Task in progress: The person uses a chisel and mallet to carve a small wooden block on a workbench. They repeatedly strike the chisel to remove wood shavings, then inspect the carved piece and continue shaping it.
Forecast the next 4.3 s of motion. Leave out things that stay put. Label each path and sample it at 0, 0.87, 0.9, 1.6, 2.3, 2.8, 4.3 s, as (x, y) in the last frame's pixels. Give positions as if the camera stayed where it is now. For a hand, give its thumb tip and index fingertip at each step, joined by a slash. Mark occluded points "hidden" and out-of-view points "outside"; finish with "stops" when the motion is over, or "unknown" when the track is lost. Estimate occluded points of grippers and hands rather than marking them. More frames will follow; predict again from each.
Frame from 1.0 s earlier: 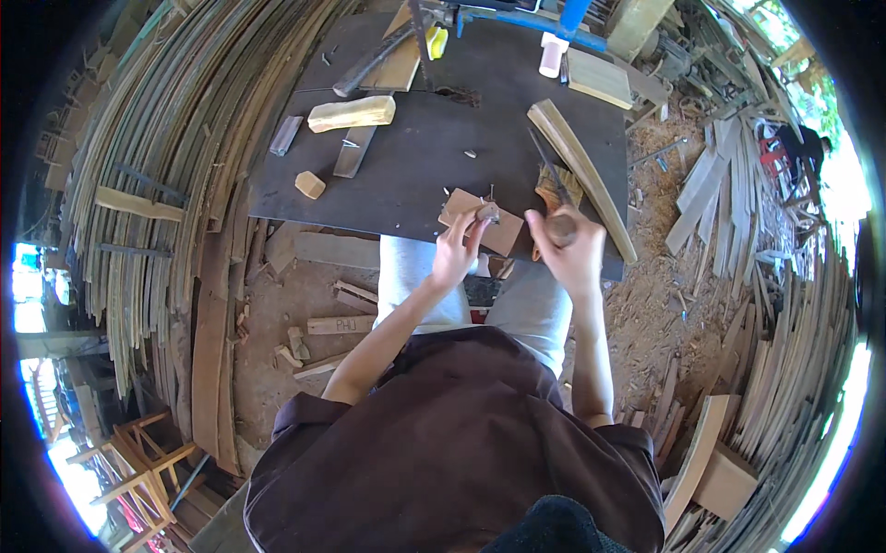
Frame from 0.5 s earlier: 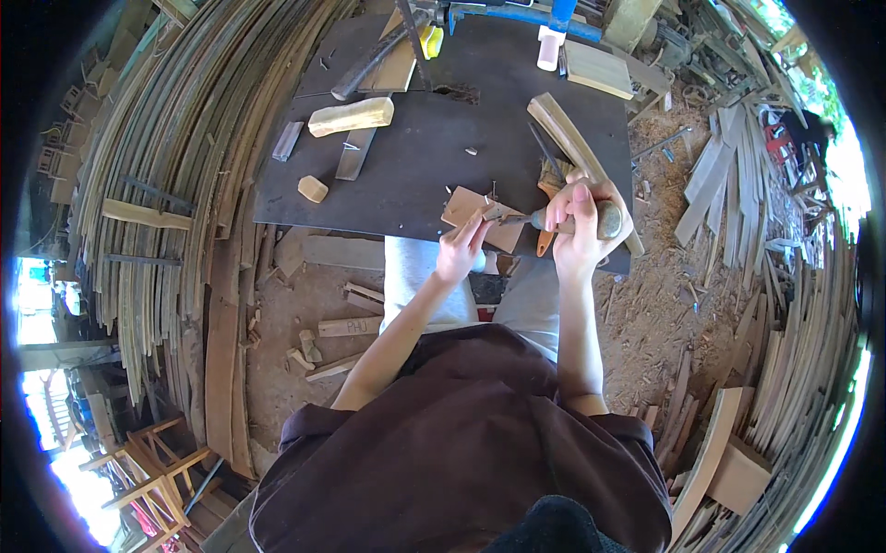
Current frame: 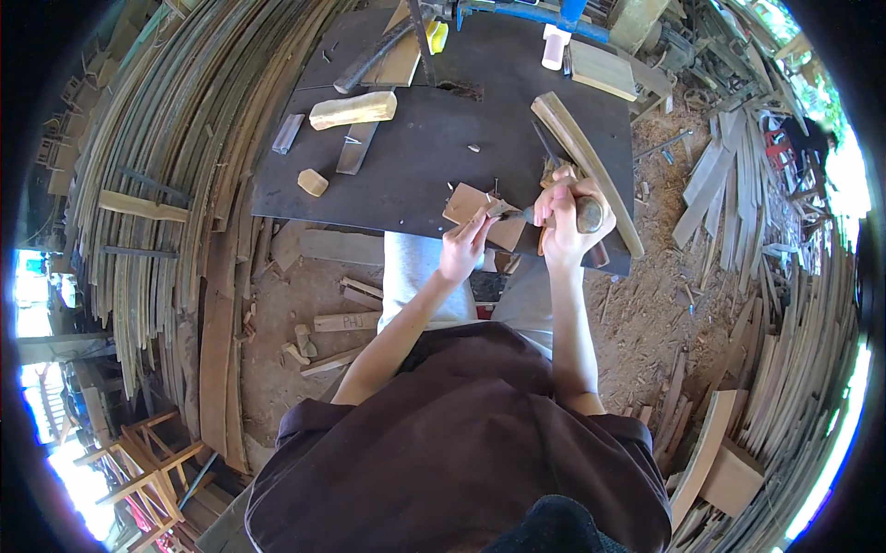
right hand: (557, 186)/(558, 203) (544, 180)/(549, 190) (543, 180)/(548, 189) (556, 179)/(560, 194) (539, 164)/(544, 178) (555, 171)/(556, 179) (537, 175)/(545, 187)

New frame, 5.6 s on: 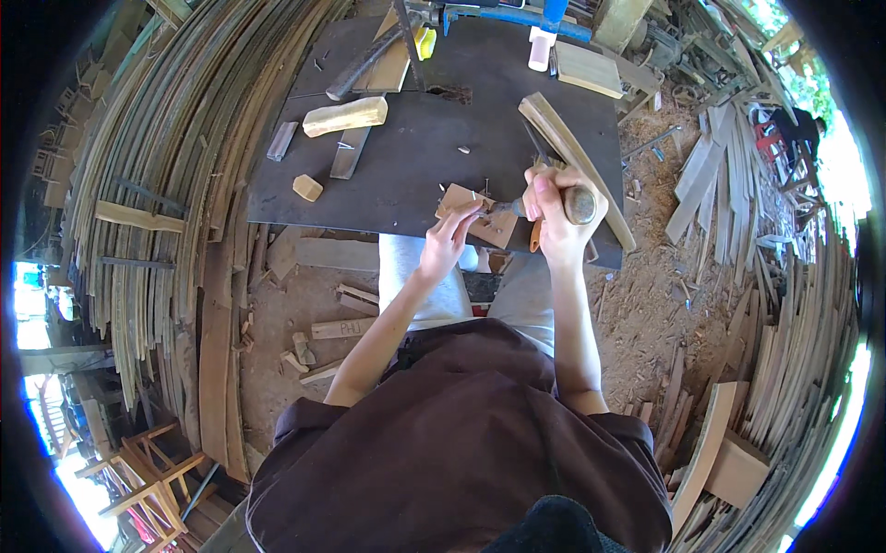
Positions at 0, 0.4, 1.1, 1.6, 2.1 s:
wooden-handled chisel: (543, 206) (540, 199) (540, 199) (529, 194) (557, 217)
right hand: (533, 178)/(541, 193) (529, 167)/(538, 180) (530, 167)/(536, 180) (509, 166)/(517, 181) (568, 188)/(570, 200)

